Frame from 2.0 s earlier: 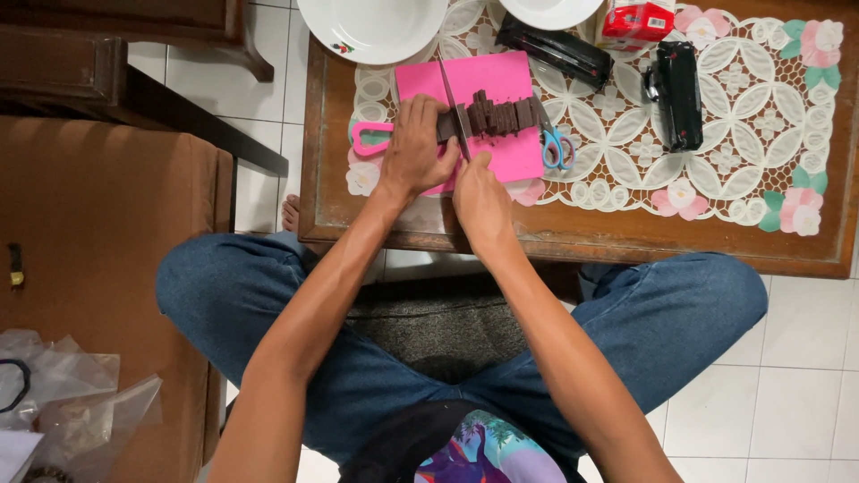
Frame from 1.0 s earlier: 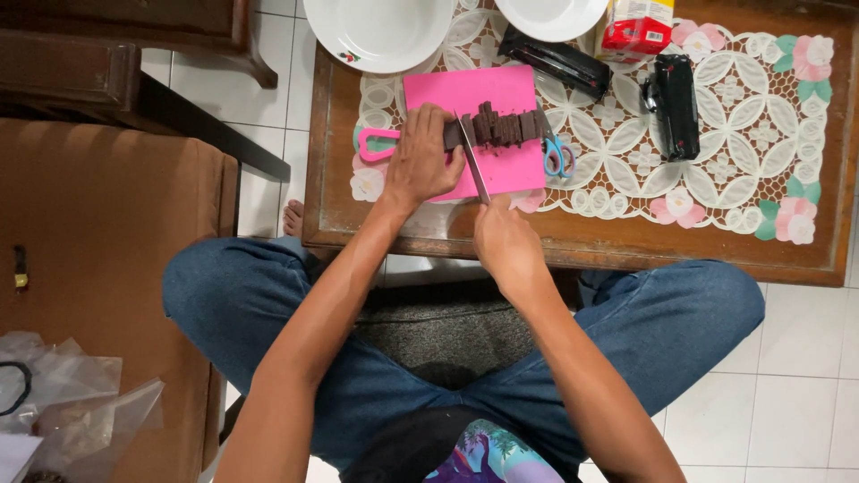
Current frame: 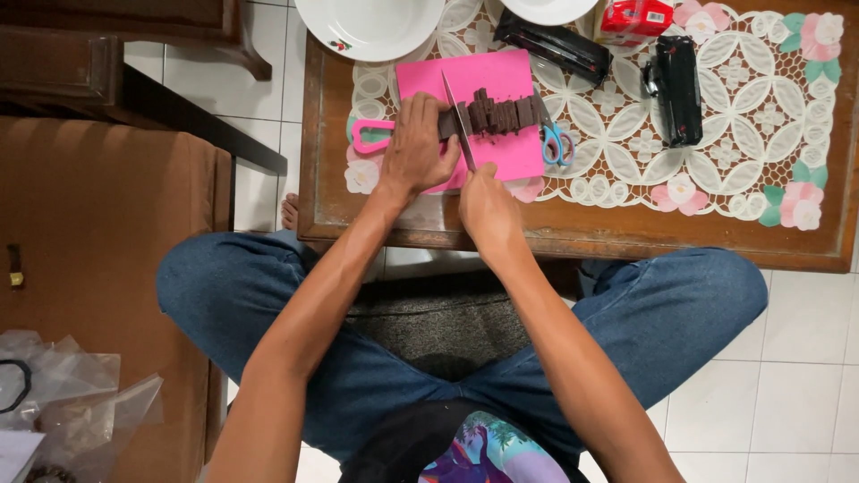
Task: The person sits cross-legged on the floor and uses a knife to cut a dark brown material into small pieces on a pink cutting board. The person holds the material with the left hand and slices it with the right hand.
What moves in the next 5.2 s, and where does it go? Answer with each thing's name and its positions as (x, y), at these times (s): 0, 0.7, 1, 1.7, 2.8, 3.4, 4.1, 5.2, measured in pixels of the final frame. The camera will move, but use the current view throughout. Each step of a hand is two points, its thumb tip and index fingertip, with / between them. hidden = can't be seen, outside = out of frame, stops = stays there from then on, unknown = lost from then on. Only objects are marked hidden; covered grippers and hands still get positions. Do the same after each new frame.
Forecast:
kitchen knife: (462, 136) (455, 114) (455, 122) (467, 136) (526, 180) (509, 167) (498, 162) (484, 146)
right hand: (470, 178)/(481, 186) (463, 152)/(473, 159) (461, 163)/(482, 157) (474, 175)/(487, 184) (556, 217)/(569, 225) (537, 198)/(547, 210) (522, 197)/(529, 202) (502, 185)/(506, 187)

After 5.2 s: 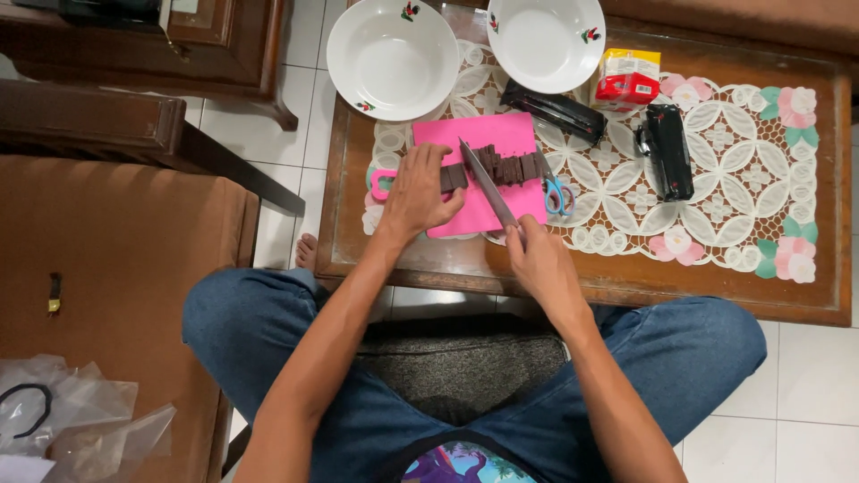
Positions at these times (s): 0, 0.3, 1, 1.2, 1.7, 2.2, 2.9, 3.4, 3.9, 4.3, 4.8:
kitchen knife: (493, 196) (491, 195) (481, 185) (479, 186) (474, 184) (477, 190) (482, 196) (474, 180) (468, 169) (468, 167) (474, 183)
right hand: (509, 232)/(513, 234) (503, 230)/(508, 233) (492, 220)/(494, 226) (489, 221)/(493, 227) (483, 222)/(487, 228) (485, 231)/(491, 235) (494, 234)/(504, 235) (489, 218)/(494, 222) (476, 206)/(483, 213) (473, 202)/(480, 211) (483, 218)/(488, 224)

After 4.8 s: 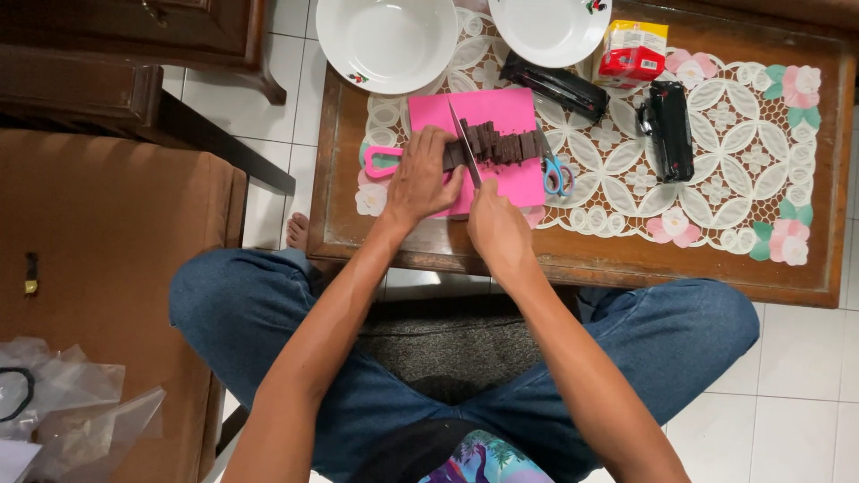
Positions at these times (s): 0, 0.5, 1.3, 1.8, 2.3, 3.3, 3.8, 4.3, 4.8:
kitchen knife: (471, 161) (482, 184) (469, 160) (465, 149) (464, 146) (482, 189) (480, 188) (471, 170) (464, 152)
right hand: (480, 198)/(485, 204) (496, 228)/(505, 229) (481, 200)/(488, 204) (473, 186)/(480, 193) (467, 182)/(474, 189) (499, 231)/(508, 237) (497, 235)/(500, 235) (479, 210)/(487, 217) (471, 191)/(477, 196)

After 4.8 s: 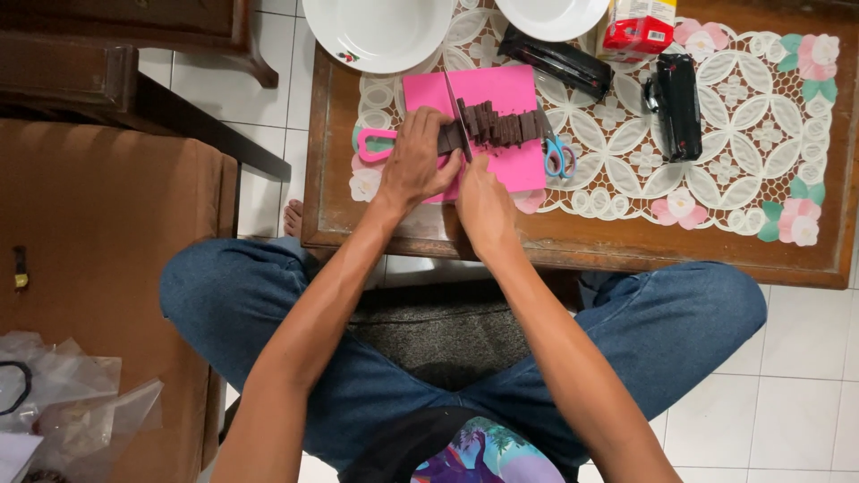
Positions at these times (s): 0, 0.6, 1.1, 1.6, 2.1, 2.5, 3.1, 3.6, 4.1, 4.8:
kitchen knife: (462, 133) (460, 122) (473, 157) (470, 158) (462, 134) (460, 123) (459, 123) (470, 156) (469, 157) (458, 121)
right hand: (470, 174)/(476, 179) (461, 161)/(468, 168) (483, 196)/(491, 202) (481, 200)/(489, 205) (470, 174)/(480, 178) (463, 160)/(474, 165) (466, 163)/(474, 167) (478, 196)/(486, 200) (475, 196)/(483, 201) (461, 161)/(470, 163)

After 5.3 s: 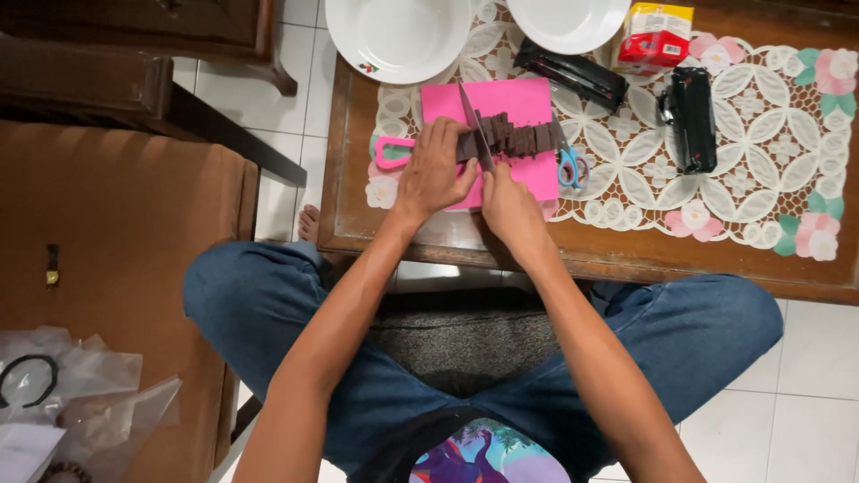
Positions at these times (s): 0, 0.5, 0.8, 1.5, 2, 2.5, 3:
kitchen knife: (482, 145) (498, 137) (505, 141) (502, 147) (506, 153) (500, 146) (498, 144)
left hand: (475, 161)/(469, 130) (475, 162)/(469, 130) (473, 163)/(468, 129) (481, 166)/(493, 129) (489, 171)/(503, 132) (487, 166)/(497, 116) (485, 164)/(492, 116)
right hand: (484, 176)/(493, 184) (500, 170)/(506, 184) (517, 181)/(522, 166) (515, 188)/(524, 155) (520, 193)/(527, 161) (514, 184)/(520, 153) (510, 184)/(518, 153)

